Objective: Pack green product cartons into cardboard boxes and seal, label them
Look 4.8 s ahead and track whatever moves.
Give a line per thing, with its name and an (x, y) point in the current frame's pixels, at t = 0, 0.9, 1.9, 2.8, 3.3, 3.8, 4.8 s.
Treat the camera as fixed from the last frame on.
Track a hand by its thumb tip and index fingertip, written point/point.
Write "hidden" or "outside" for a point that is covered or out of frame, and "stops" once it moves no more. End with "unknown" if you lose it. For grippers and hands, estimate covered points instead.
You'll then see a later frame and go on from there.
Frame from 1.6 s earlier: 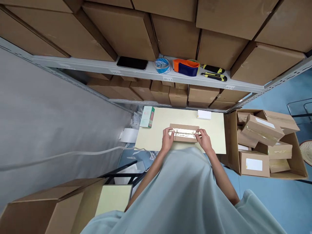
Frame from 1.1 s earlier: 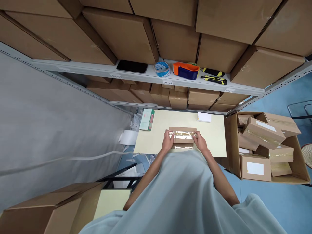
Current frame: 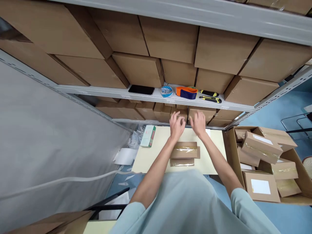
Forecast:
orange and blue tape dispenser: (187, 92) (188, 99) (194, 153) (192, 157) (192, 157) (189, 163) (182, 147)
left hand: (183, 121)/(185, 121) (176, 112)/(177, 107) (182, 151)/(184, 148) (180, 155)/(183, 151) (178, 156)/(179, 157) (176, 158)/(177, 160) (170, 150)/(168, 151)
right hand: (191, 117)/(191, 114) (188, 106)/(189, 105) (195, 161)/(196, 157) (194, 166)/(195, 160) (194, 167)/(197, 163) (190, 169)/(197, 168) (183, 150)/(191, 150)

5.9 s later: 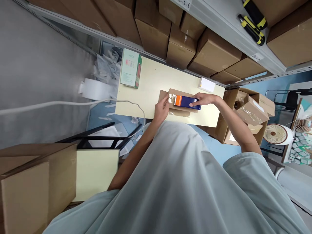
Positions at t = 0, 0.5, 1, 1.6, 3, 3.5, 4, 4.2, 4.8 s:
small cardboard shipping box: hidden (182, 105) (183, 104) hidden (195, 105) (205, 110) (205, 110) (205, 110) (192, 105)
orange and blue tape dispenser: (187, 102) (191, 103) (204, 105) (223, 109) (214, 105) (230, 20) outside stops
right hand: (190, 108)/(190, 106) (191, 110)/(194, 109) (203, 111)/(206, 111) (223, 113)/(226, 113) (209, 111)/(209, 108) (227, 35)/(229, 32) (223, 7)/outside (210, 74)/(213, 60) (189, 109)/(195, 100)

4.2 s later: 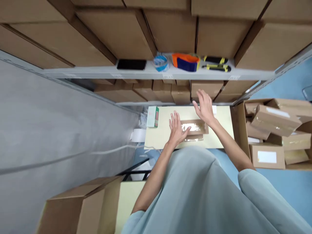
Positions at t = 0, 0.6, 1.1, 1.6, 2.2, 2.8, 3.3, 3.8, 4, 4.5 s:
small cardboard shipping box: (193, 129) (193, 129) (192, 129) (191, 126) (191, 131) (191, 133) (191, 133) (191, 134) (192, 135) (181, 138)
left hand: (189, 127)/(177, 112) (189, 133)/(184, 124) (189, 126)/(177, 123) (179, 129)/(176, 122) (177, 141)/(177, 135) (178, 137)/(179, 135) (185, 144)/(178, 131) unknown
right hand: (194, 102)/(195, 92) (195, 133)/(199, 124) (199, 122)/(203, 120) (202, 128)/(203, 120) (207, 137)/(207, 134) (208, 130)/(206, 130) (203, 133)/(202, 123) (203, 126)/(200, 124) (203, 126)/(201, 124) (194, 128)/(192, 121)

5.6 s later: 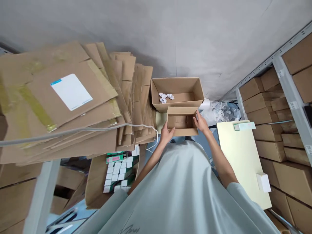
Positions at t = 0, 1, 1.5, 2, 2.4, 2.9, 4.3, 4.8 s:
crumpled paper ball: hidden (186, 104) (186, 104) (185, 106) (189, 101) (175, 116) stops
crumpled paper ball: hidden (179, 104) (179, 104) (179, 104) (179, 104) (179, 104) (180, 106) (181, 90)
left hand: (174, 128)/(168, 120) (167, 110)/(166, 102) (166, 109)/(167, 106) stops
right hand: (194, 118)/(196, 109) (192, 94)/(189, 93) (184, 107)/(183, 102) (181, 102)/(183, 101) (186, 100)/(186, 97) (188, 106)/(186, 101) (171, 100)/(172, 98) (183, 89)/(181, 89)

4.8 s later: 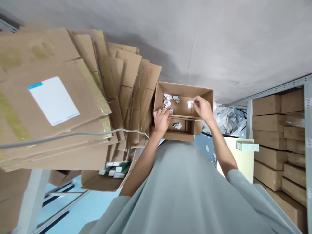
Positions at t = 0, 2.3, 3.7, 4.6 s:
small cardboard shipping box: (180, 129) (180, 129) (190, 146) (241, 200)
crumpled paper ball: (177, 125) (177, 125) (189, 141) (238, 192)
crumpled paper ball: (190, 104) hidden (195, 145) (242, 203)
crumpled paper ball: (170, 111) (169, 106) (201, 146) (243, 209)
left hand: (169, 117)/(171, 115) (167, 120)/(169, 118) (176, 142)/(176, 135) (229, 176)/(231, 172)
right hand: (193, 104)/(191, 102) (171, 105)/(169, 104) (204, 152)/(205, 149) (233, 205)/(233, 203)

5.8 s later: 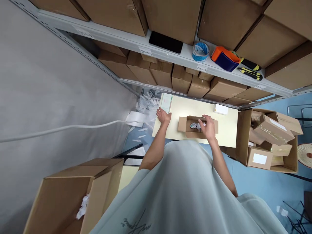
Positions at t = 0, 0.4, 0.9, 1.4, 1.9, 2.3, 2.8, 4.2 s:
small cardboard shipping box: (196, 127) (196, 127) (203, 127) (198, 126) (198, 126) (197, 128) (197, 128) (139, 190)
green product carton: (166, 103) (167, 102) (203, 126) (200, 125) (199, 126) (197, 126) (197, 125) (136, 190)
left hand: (170, 114)/(160, 108) (170, 111)/(165, 108) (190, 131)/(196, 120) (189, 129)/(193, 120) (190, 128)/(193, 122) (185, 129)/(188, 121) (185, 130)/(182, 121) unknown
right hand: (200, 119)/(201, 116) (203, 123)/(203, 121) (215, 134)/(215, 119) (208, 130)/(208, 123) (208, 129)/(205, 123) (209, 129)/(206, 123) (210, 130)/(209, 126) (150, 174)/(147, 171)

